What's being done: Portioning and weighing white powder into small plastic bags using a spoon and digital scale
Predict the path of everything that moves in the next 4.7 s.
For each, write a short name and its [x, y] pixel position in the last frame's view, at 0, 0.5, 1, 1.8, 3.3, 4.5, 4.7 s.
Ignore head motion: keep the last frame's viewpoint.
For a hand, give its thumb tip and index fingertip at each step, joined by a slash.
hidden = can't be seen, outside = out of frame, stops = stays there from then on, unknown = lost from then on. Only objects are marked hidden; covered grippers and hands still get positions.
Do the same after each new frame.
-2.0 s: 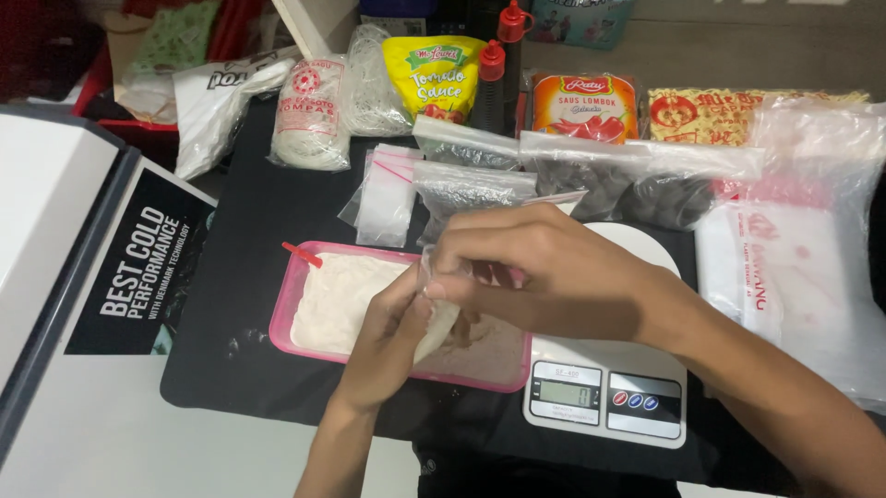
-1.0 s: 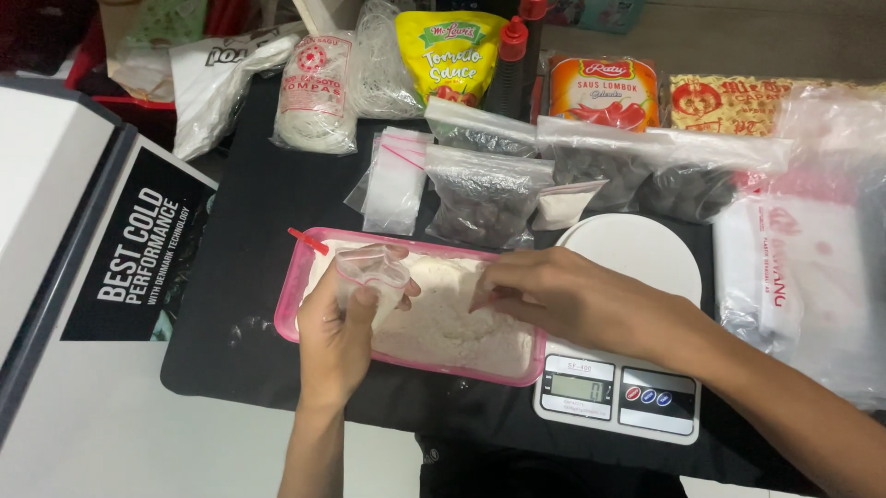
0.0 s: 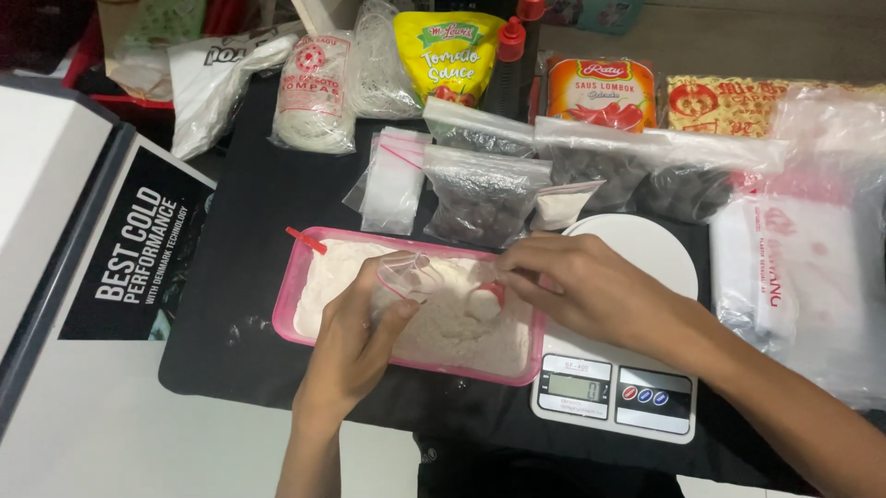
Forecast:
small zip bag of white powder: [401, 284] [420, 291] [413, 295] [413, 299] [439, 302] [419, 295] [377, 285]
red plastic measuring spoon: [486, 300] [486, 303] [488, 304] [490, 298] [470, 301] [456, 256] [487, 245]
left hand: [412, 294]/[414, 267] [431, 309]/[424, 265] [432, 320]/[423, 264] [434, 323]/[425, 266] [464, 322]/[452, 268] [416, 289]/[438, 273] [368, 273]/[396, 251]
right hand: [505, 282]/[503, 285] [506, 284]/[490, 278] [512, 301]/[494, 288] [516, 293]/[493, 280] [501, 303]/[476, 298] [531, 265]/[500, 259] [530, 236]/[511, 224]

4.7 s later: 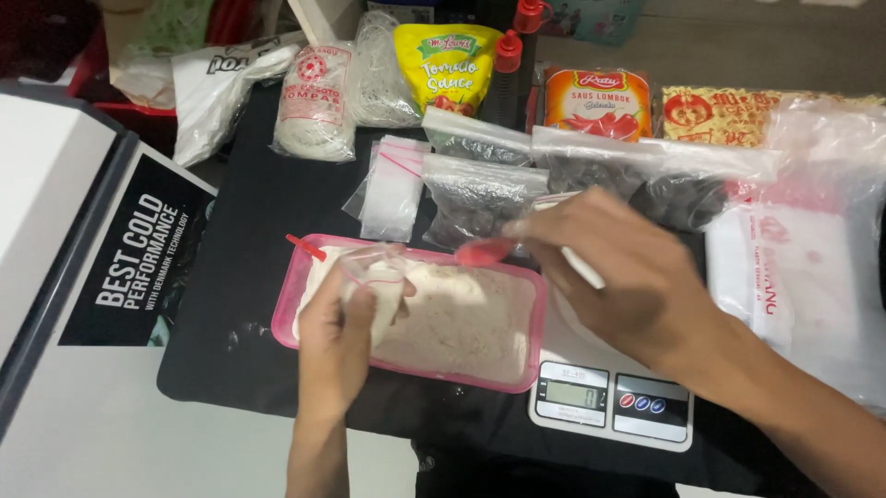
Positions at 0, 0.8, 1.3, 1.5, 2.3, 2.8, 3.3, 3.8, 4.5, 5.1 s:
small zip bag of white powder: [377, 290] [507, 325] [577, 291] [584, 292] [621, 289] [686, 287] [650, 287] [646, 281] [644, 271] [644, 271]
red plastic measuring spoon: [485, 252] [481, 280] [479, 294] stops
left hand: [368, 279]/[395, 258] [470, 305]/[536, 228] [584, 339]/[578, 252] [593, 335]/[588, 285] [604, 332]/[590, 293] [612, 313]/[604, 258] [590, 290]/[595, 254] [591, 289]/[604, 250] [587, 281]/[590, 246] [573, 277]/[577, 238]
right hand: [527, 243]/[509, 231] [554, 299]/[537, 268] [616, 291]/[608, 271] [622, 293]/[609, 278] [676, 296]/[669, 277] [707, 298]/[698, 281] [666, 264]/[663, 267] [663, 258]/[662, 231] [679, 248]/[683, 215] [689, 244]/[690, 214]

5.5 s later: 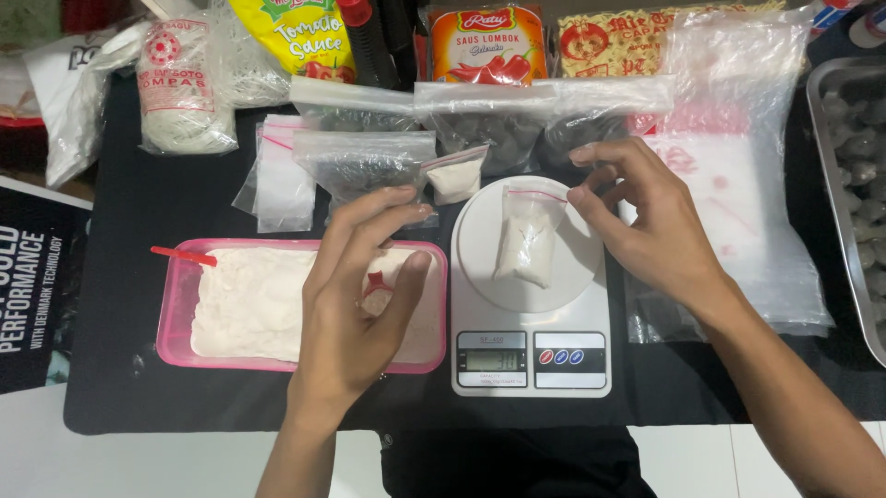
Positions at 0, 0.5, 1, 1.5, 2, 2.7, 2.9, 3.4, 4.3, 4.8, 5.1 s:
pink tub of white powder: [302, 306] [302, 306] [306, 308] [270, 300] [178, 286] stops
left hand: [418, 253]/[423, 212] [148, 278]/[126, 276] [172, 327]/[173, 328] [133, 320]/[137, 325] [35, 273]/[46, 322] [37, 325]/[2, 329] [44, 327]/[58, 318] [520, 250]/[477, 262] [495, 198]/[492, 210] [507, 204]/[506, 206] [501, 194]/[501, 199]
right hand: [578, 191]/[574, 162] [502, 284]/[520, 304] [413, 257]/[431, 260] [427, 249]/[406, 258] [322, 235]/[301, 228] [291, 226]/[310, 229] [382, 193]/[386, 188] [575, 172]/[574, 183] [572, 185]/[582, 205] [566, 183]/[567, 202] [577, 186]/[568, 187]

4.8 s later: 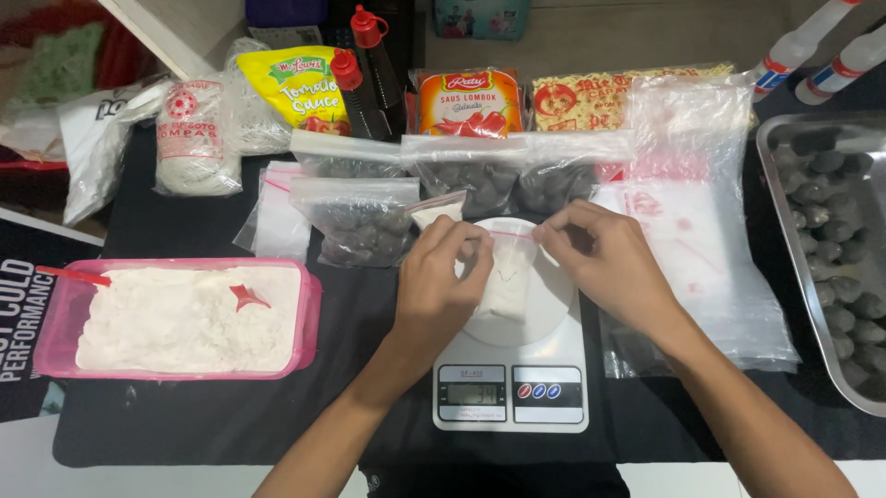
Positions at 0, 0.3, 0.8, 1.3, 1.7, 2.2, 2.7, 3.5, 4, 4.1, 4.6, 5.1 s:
small zip bag of white powder: [505, 275] [505, 262] [504, 247] [504, 249] [513, 258] [509, 254] [514, 252] [505, 258] [512, 261] [513, 263] [518, 270] [506, 259]
left hand: [485, 243]/[485, 245] [477, 234]/[477, 239] [479, 236]/[479, 235] [482, 239]/[485, 241] [499, 257]/[503, 258] [485, 247]/[489, 255] [493, 250]/[490, 245] [481, 242]/[478, 248] [485, 248]/[482, 254] [486, 250]/[483, 255] [491, 254]/[486, 260] [480, 246]/[479, 254]
right hand: [538, 225]/[540, 241] [544, 228]/[537, 229] [539, 239]/[534, 236] [527, 252]/[523, 239] [525, 255]/[522, 247] [538, 251]/[535, 241] [552, 244]/[544, 237] [534, 254]/[534, 243] [537, 253]/[541, 245] [539, 254]/[544, 248] [539, 255]/[548, 249] [542, 251]/[544, 242]

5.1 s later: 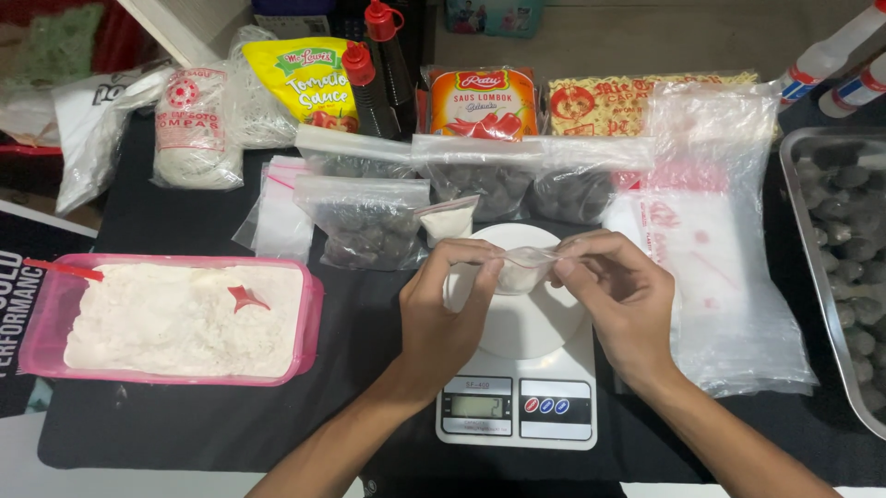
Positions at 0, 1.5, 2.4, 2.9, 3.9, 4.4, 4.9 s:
left hand: [495, 257]/[494, 265] [493, 254]/[491, 260] [498, 260]/[496, 263] [496, 260]/[495, 262] [496, 259]/[495, 262] [496, 260]/[495, 262] [516, 267]/[516, 265]
right hand: [558, 263]/[561, 254] [549, 264]/[556, 256] [556, 263]/[564, 258] [558, 261]/[562, 256] [543, 268]/[550, 262] stops

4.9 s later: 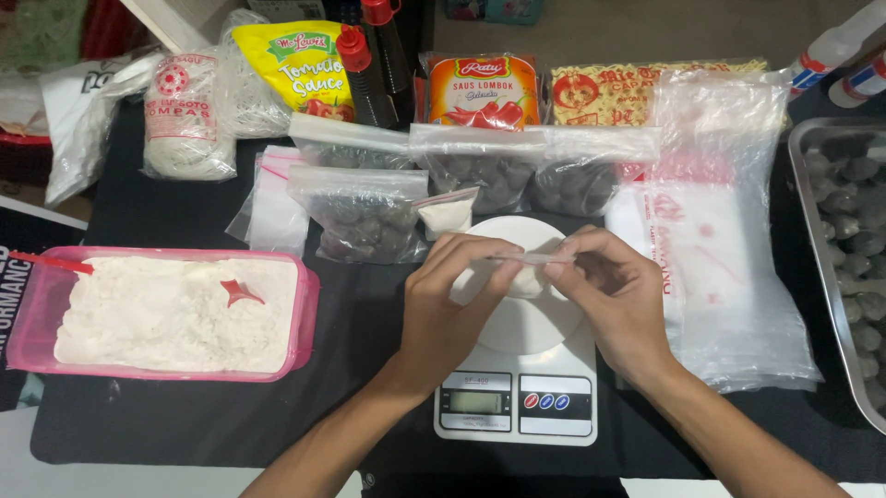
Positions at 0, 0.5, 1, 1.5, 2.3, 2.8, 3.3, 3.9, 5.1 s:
left hand: [517, 261]/[516, 259] [513, 258]/[516, 259] [519, 263]/[522, 263] [518, 265]/[524, 265] [518, 268]/[522, 267] [523, 275]/[528, 270] [521, 272]/[526, 268] [527, 277]/[533, 270] [530, 278]/[535, 270]

